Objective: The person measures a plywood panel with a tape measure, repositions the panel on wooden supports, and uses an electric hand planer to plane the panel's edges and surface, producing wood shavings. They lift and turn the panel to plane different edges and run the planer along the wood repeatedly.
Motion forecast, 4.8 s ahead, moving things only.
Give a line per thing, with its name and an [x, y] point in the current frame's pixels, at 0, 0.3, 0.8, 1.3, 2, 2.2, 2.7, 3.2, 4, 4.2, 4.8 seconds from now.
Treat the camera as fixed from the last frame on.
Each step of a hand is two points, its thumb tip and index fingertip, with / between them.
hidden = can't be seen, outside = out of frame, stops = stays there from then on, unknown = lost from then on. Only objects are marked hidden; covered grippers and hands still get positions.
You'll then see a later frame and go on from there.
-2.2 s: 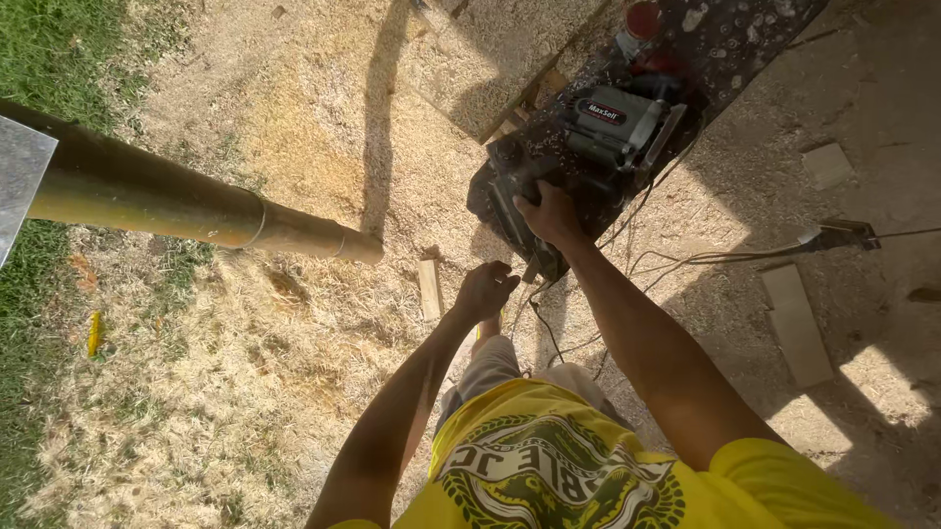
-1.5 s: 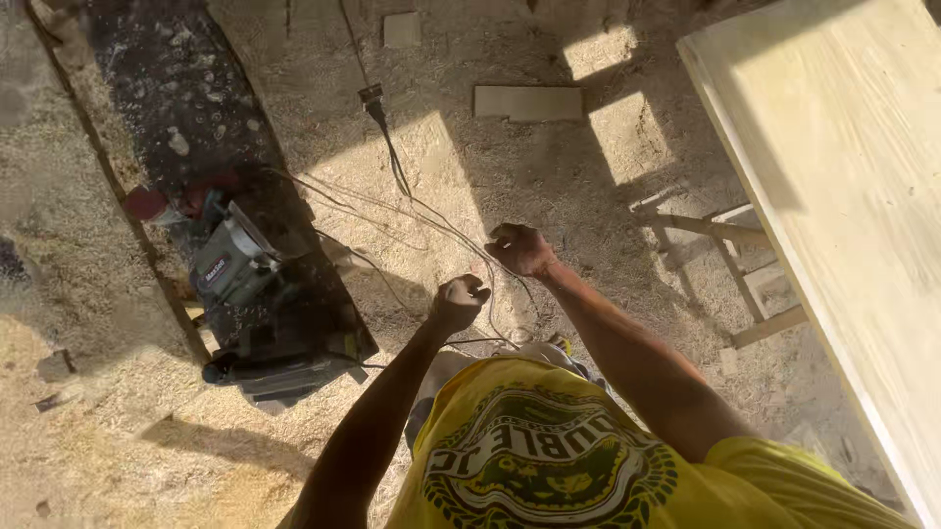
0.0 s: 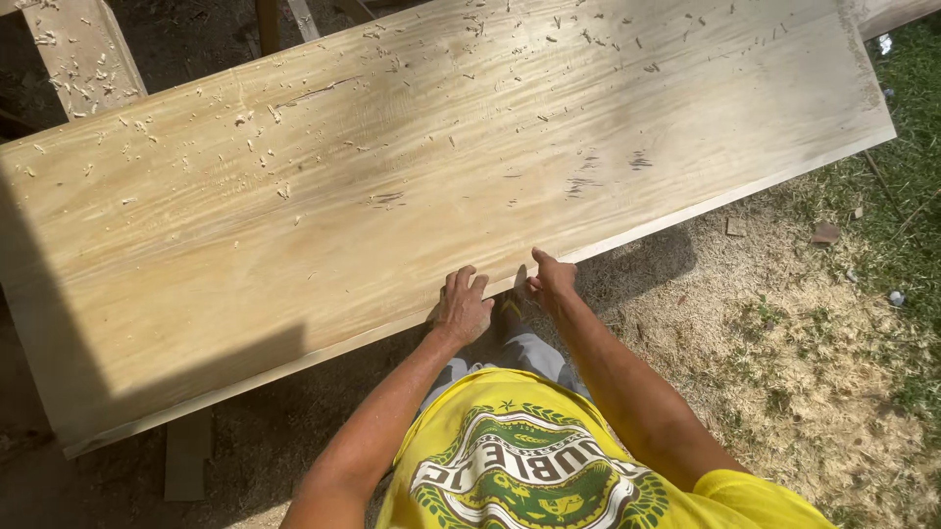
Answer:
large plywood panel: [434, 198] [472, 158] [490, 155] [494, 173] [447, 244] [448, 261] [416, 333] outside outside outside outside
left hand: [491, 307]/[485, 280] [499, 305]/[497, 264] [483, 301]/[496, 259] [476, 293]/[496, 253] [437, 336]/[469, 307] [423, 339]/[453, 316] [387, 382]/[430, 359] [393, 367]/[437, 337] [402, 34]/outside [596, 26]/outside outside
right hand: [532, 243]/[545, 260] [559, 240]/[595, 260] [563, 242]/[559, 247] [560, 240]/[558, 243] [535, 309]/[532, 315] [515, 324]/[513, 329] [502, 377]/[496, 377] [571, 376]/[572, 370] [687, 3]/[714, 32] outside outside

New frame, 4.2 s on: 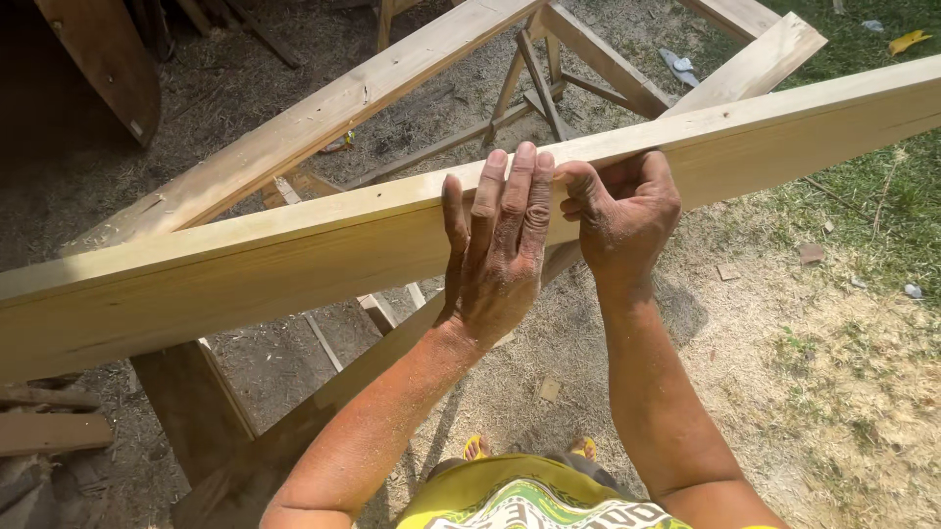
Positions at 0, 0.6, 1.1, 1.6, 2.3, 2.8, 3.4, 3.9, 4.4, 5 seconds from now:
large plywood panel: [426, 228] [660, 161] [756, 108] [831, 20] outside outside [694, 22] [637, 122] [609, 217] [632, 256]
left hand: [526, 219]/[537, 165] [755, 114]/[777, 57] [936, 26]/outside outside [824, 10]/outside [792, 58]/[747, 69] [721, 103]/[708, 101] [750, 181]/[719, 163] [766, 245]/[727, 226] [757, 279]/[734, 255]
right hand: [573, 165]/[596, 166] [802, 85]/[838, 84] outside outside outside outside outside [720, 23]/[709, 34] [710, 121]/[701, 129] [723, 158]/[715, 150]

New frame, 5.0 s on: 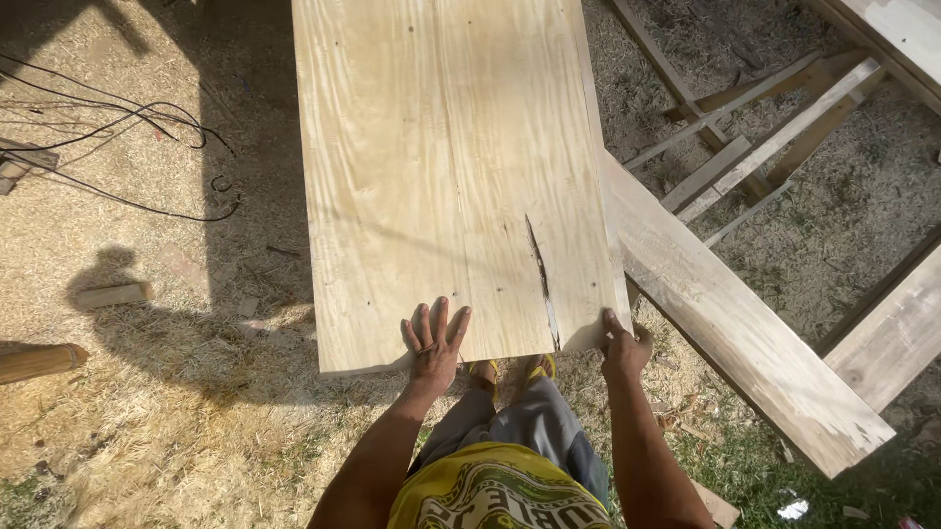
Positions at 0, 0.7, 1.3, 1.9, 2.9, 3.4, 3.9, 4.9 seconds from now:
large plywood panel: [456, 169] [360, 171] [244, 114] outside outside outside outside outside
left hand: [450, 342]/[469, 303] [337, 334]/[377, 296] [276, 322]/[238, 322] [133, 223]/[113, 222] outside outside outside outside
right hand: [610, 306]/[634, 316] [484, 337]/[498, 363] [241, 330]/[252, 346] [169, 176]/[177, 194] outside outside outside outside

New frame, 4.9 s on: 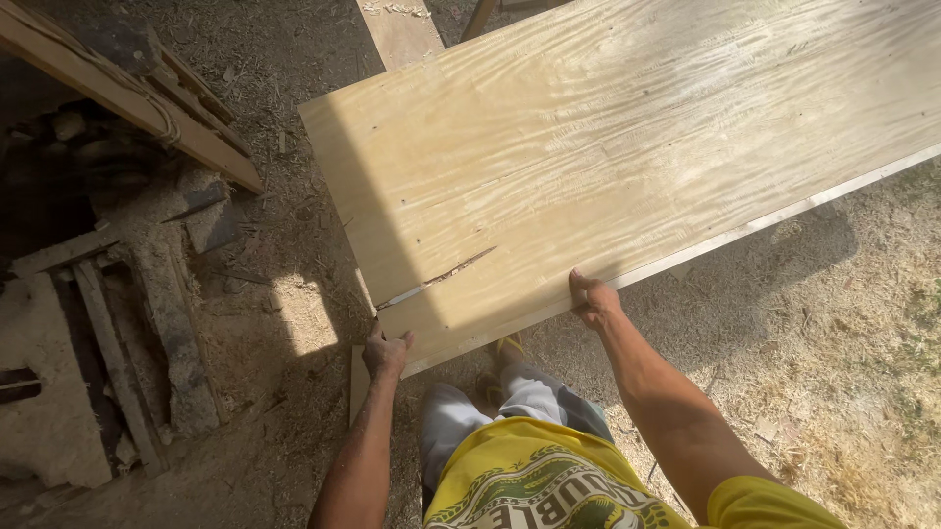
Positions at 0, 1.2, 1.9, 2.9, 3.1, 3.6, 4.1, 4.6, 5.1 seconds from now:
electric hand planer: outside outside outside outside outside outside outside [871, 331] outside
large plywood panel: [632, 147] [512, 113] stops
black planer power cord: outside outside outside outside outside [712, 515] [724, 479] [733, 396] [840, 365]
left hand: [416, 326]/[394, 310] outside outside outside outside outside [850, 520]/[846, 503] [843, 328]/[837, 318] [892, 287]/[881, 278]
right hand: [572, 262]/[576, 267] outside outside outside outside outside outside [877, 305]/[855, 313] outside/[922, 273]

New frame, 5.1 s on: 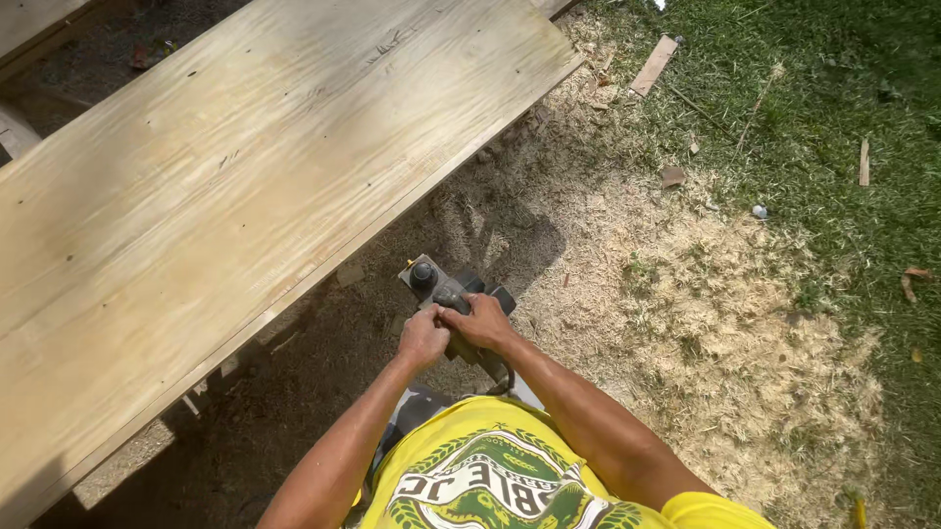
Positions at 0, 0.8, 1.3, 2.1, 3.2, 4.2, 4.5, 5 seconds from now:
electric hand planer: [460, 313] [538, 108] [528, 92] [546, 77] [594, 48] [633, 51] [632, 33] [619, 28]
black planer power cord: [503, 389] [589, 212] [504, 333] [567, 367] [530, 236] [596, 305] [551, 226] [564, 247]
left hand: [444, 327]/[445, 317] [516, 125]/[510, 133] [537, 116]/[532, 127] [564, 144]/[558, 157] [602, 100]/[594, 117] [657, 134]/[650, 142] [655, 112]/[645, 117] [644, 142]/[628, 146]
right hand: [442, 314]/[454, 309] [536, 90]/[540, 98] [536, 82]/[509, 93] [533, 73]/[540, 83] [585, 47]/[605, 45] [636, 39]/[629, 48] [644, 23]/[628, 32] [634, 21]/[613, 29]

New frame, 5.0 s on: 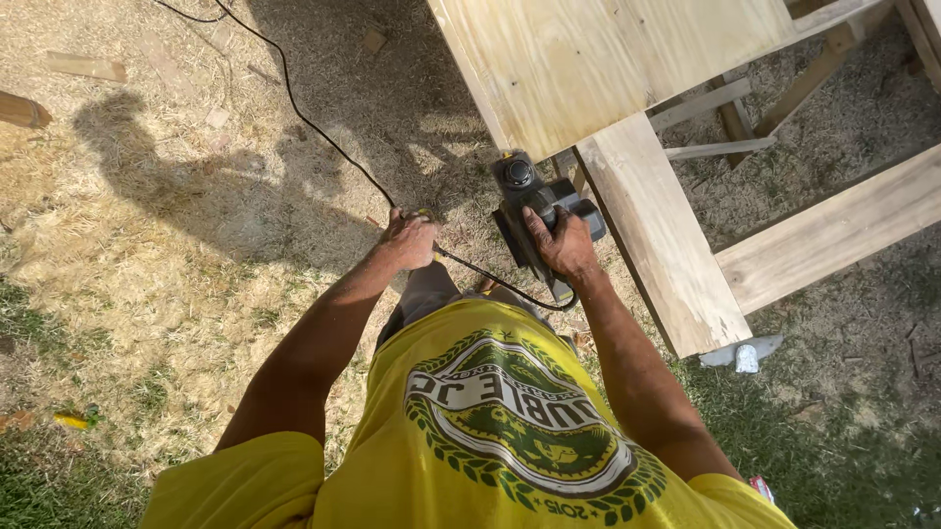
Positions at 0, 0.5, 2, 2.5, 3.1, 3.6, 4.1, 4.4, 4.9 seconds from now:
electric hand planer: [541, 225] [511, 153] [570, 220] [537, 209] [504, 138] [460, 41] outside [496, 57] [584, 207]
black planer power cord: [390, 201] [374, 151] [413, 186] [400, 183] [386, 124] [345, 92] [319, 84] [351, 98] [417, 171]
left hand: [425, 252]/[431, 238] [411, 194]/[419, 181] [459, 228]/[449, 211] [448, 215]/[439, 205] [433, 153]/[422, 146] [393, 104]/[394, 102] [364, 97]/[358, 100] [402, 135]/[392, 123] [460, 216]/[454, 202]
right hand: [522, 209]/[536, 209] [491, 140]/[506, 148] [552, 201]/[569, 204] [523, 202]/[539, 203] [490, 131]/[510, 139] [432, 11]/[457, 33] outside [479, 17]/[499, 47] [570, 190]/[591, 197]

